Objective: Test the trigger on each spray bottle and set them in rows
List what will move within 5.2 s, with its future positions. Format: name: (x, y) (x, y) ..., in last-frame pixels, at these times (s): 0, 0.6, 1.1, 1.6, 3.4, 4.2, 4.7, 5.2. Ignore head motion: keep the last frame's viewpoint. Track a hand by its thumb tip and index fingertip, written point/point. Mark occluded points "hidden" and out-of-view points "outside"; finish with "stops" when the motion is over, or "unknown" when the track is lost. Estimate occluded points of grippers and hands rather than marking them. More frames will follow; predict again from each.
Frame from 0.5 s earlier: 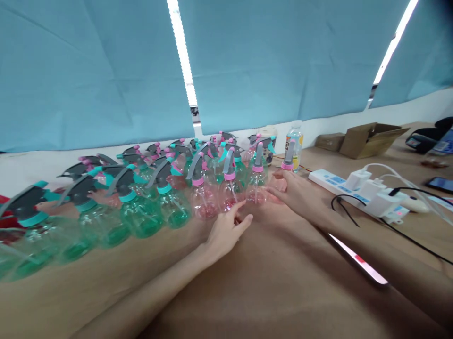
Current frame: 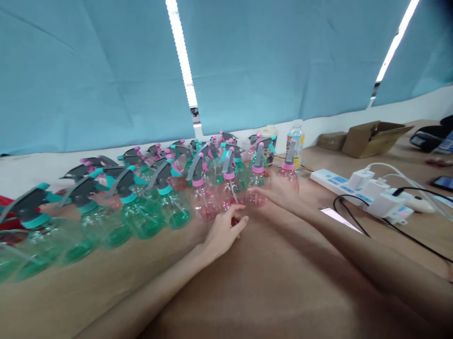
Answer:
pink spray bottle with grey trigger head: (258, 181) (244, 240) (168, 273) (168, 259) (174, 247) (175, 246) (175, 250) (177, 247)
left hand: (247, 218)/(246, 209) (257, 230)/(242, 192) (202, 222)/(206, 208) (196, 233)/(205, 223) (197, 231)/(201, 229) (197, 230)/(199, 229) (190, 233)/(197, 233) (194, 230)/(196, 229)
right hand: (252, 186)/(260, 172) (240, 262)/(254, 230) (207, 291)/(203, 233) (230, 274)/(224, 237) (235, 273)/(228, 236) unknown

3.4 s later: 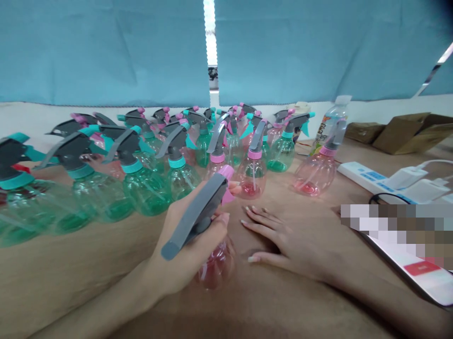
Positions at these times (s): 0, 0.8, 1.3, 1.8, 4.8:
left hand: (224, 215)/(229, 213) (224, 215)/(228, 214) (215, 217)/(224, 218) (218, 213)/(222, 213) (231, 221)/(230, 186)

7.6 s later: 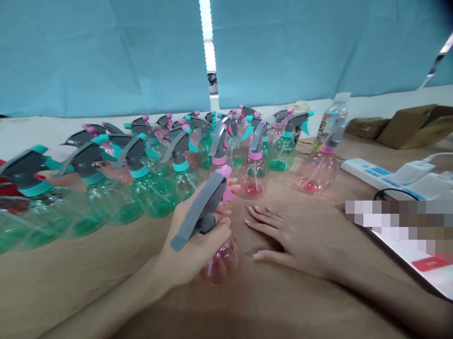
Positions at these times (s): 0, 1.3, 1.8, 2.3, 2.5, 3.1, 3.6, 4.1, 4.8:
pink spray bottle with grey trigger head: (216, 237) hidden (234, 232) (308, 203) (309, 190) (290, 167) (286, 165) stops
darker pink spray bottle with grey trigger head: (322, 163) (322, 163) (322, 163) (322, 163) (322, 163) (322, 163) (322, 163) (320, 160) (324, 220)

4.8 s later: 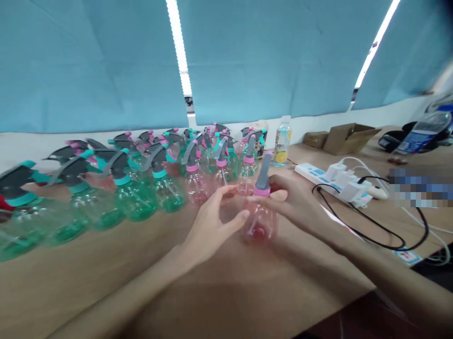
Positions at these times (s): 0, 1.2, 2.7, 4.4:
darker pink spray bottle with grey trigger head: (260, 207) (173, 242) (178, 234) (178, 231)
left hand: (245, 211)/(238, 191) (184, 216)/(190, 209) (186, 213)/(193, 198) (183, 211)/(184, 208)
right hand: (254, 196)/(257, 191) (224, 259)/(215, 219) (225, 250)/(219, 219) (226, 250)/(219, 219)

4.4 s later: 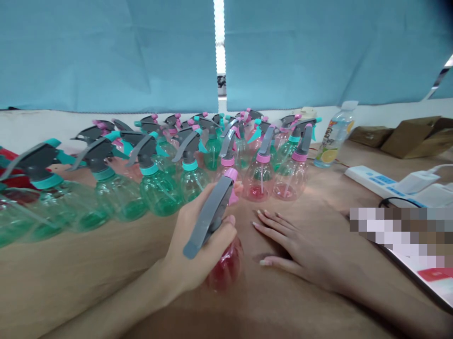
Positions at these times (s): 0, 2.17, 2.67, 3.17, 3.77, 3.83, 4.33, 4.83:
left hand: (228, 218)/(230, 214) (229, 223)/(234, 218) (231, 219)/(237, 209) (231, 223)/(244, 198) (230, 219)/(245, 202) (230, 219)/(245, 202) (230, 221)/(243, 209) (232, 216)/(238, 203)

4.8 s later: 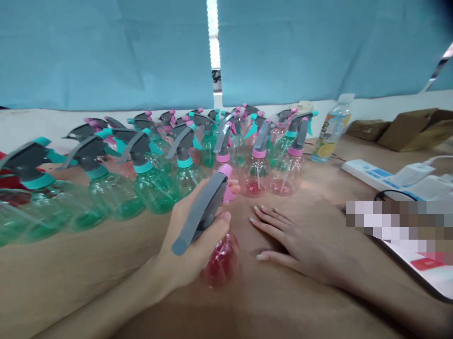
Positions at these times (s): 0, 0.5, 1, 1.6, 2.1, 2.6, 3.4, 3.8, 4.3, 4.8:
darker pink spray bottle with grey trigger head: (215, 240) (219, 236) (219, 237) (218, 238) (217, 245) (216, 244) (258, 254) (331, 232) (338, 165) (321, 159)
left hand: (227, 212)/(233, 199) (229, 209)/(232, 190) (229, 210)/(230, 198) (229, 209)/(235, 189) (226, 218)/(241, 203) (225, 211)/(234, 201) (270, 217)/(273, 196) (366, 210)/(339, 170) (305, 220)/(307, 201) (300, 211)/(307, 200)

